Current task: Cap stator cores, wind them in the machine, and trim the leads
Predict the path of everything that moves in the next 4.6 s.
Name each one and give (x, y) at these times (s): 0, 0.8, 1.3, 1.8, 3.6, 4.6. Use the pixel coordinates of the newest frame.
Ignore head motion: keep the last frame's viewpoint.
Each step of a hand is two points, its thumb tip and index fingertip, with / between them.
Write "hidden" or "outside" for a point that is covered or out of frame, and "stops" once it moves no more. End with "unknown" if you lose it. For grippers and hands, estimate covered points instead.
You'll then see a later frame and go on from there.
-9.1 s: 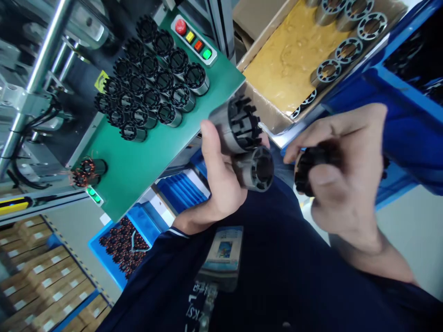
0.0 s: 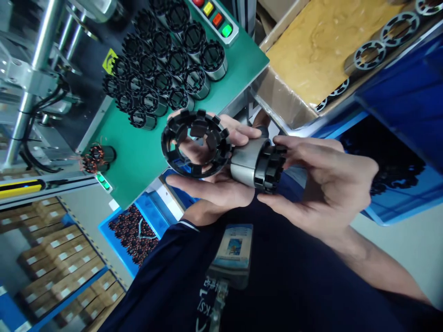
steel stator core: (196, 145) (188, 148) (194, 148) (192, 145) (247, 156) hidden
steel stator core: (248, 163) (243, 168) (250, 174) (240, 174) hidden hidden
black plastic end cap: (196, 144) (188, 147) (194, 146) (193, 143) hidden hidden
black plastic end cap: (271, 169) (264, 173) (269, 182) (265, 180) hidden hidden
left hand: (189, 135)/(216, 112) (158, 173)/(157, 92) (203, 132)/(244, 108) (153, 164)/(235, 125) (255, 165)/(263, 140) (180, 127)/(164, 109)
right hand: (258, 195)/(292, 154) (258, 196)/(280, 167) (259, 198)/(283, 173) (259, 196)/(279, 174) (237, 196)/(216, 115) (202, 97)/(207, 37)

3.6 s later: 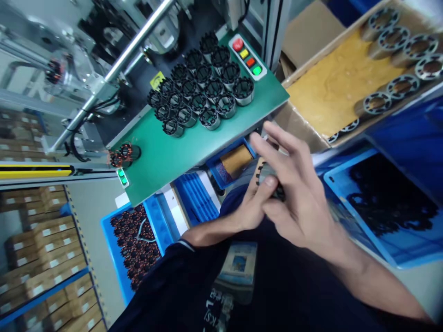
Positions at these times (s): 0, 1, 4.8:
steel stator core: (374, 104) (374, 104) (283, 153)
left hand: (275, 180)/(283, 160) (204, 137)/(194, 121) (297, 166)/(307, 141)
right hand: (267, 202)/(260, 136) (229, 116)/(243, 72) (324, 177)/(334, 157)

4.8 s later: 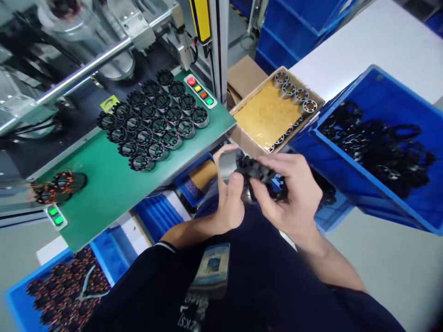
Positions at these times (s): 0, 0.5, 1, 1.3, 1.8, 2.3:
steel stator core: (229, 165) (234, 167) (235, 168) (235, 169) (235, 172) (242, 177)
black plastic end cap: (249, 168) (251, 172) (252, 173) (254, 172) (255, 176) (256, 177)
right hand: (255, 178)/(252, 164) (245, 192)/(259, 168) (248, 195)/(255, 158) (248, 194)/(264, 151) (246, 201)/(265, 156) (246, 197)/(259, 155)

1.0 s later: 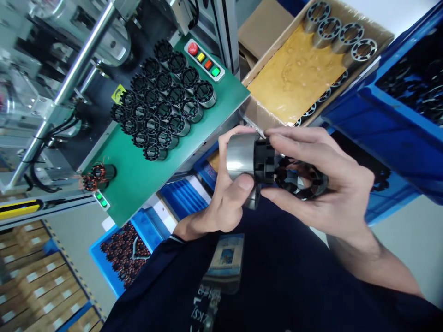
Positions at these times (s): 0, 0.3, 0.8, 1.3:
steel stator core: (241, 155) (241, 156) (244, 160) (249, 167)
steel stator core: (250, 197) (250, 198) (250, 200) (252, 206)
right hand: (260, 188)/(266, 141) (260, 188)/(279, 129) (257, 196)/(282, 137) (257, 191)/(272, 136)

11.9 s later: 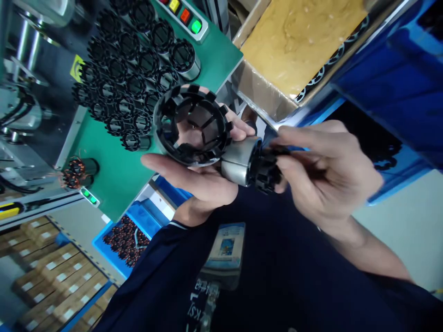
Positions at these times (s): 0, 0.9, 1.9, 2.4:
steel stator core: (188, 126) hidden (185, 154) (215, 143)
steel stator core: (239, 161) hidden (231, 176) (232, 176)
black plastic end cap: (193, 125) hidden (194, 151) (222, 136)
black plastic end cap: (267, 171) (247, 168) (258, 176) (245, 170)
right hand: (280, 162)/(288, 133) (240, 199)/(252, 165) (245, 201)/(264, 169) (237, 195)/(238, 165)

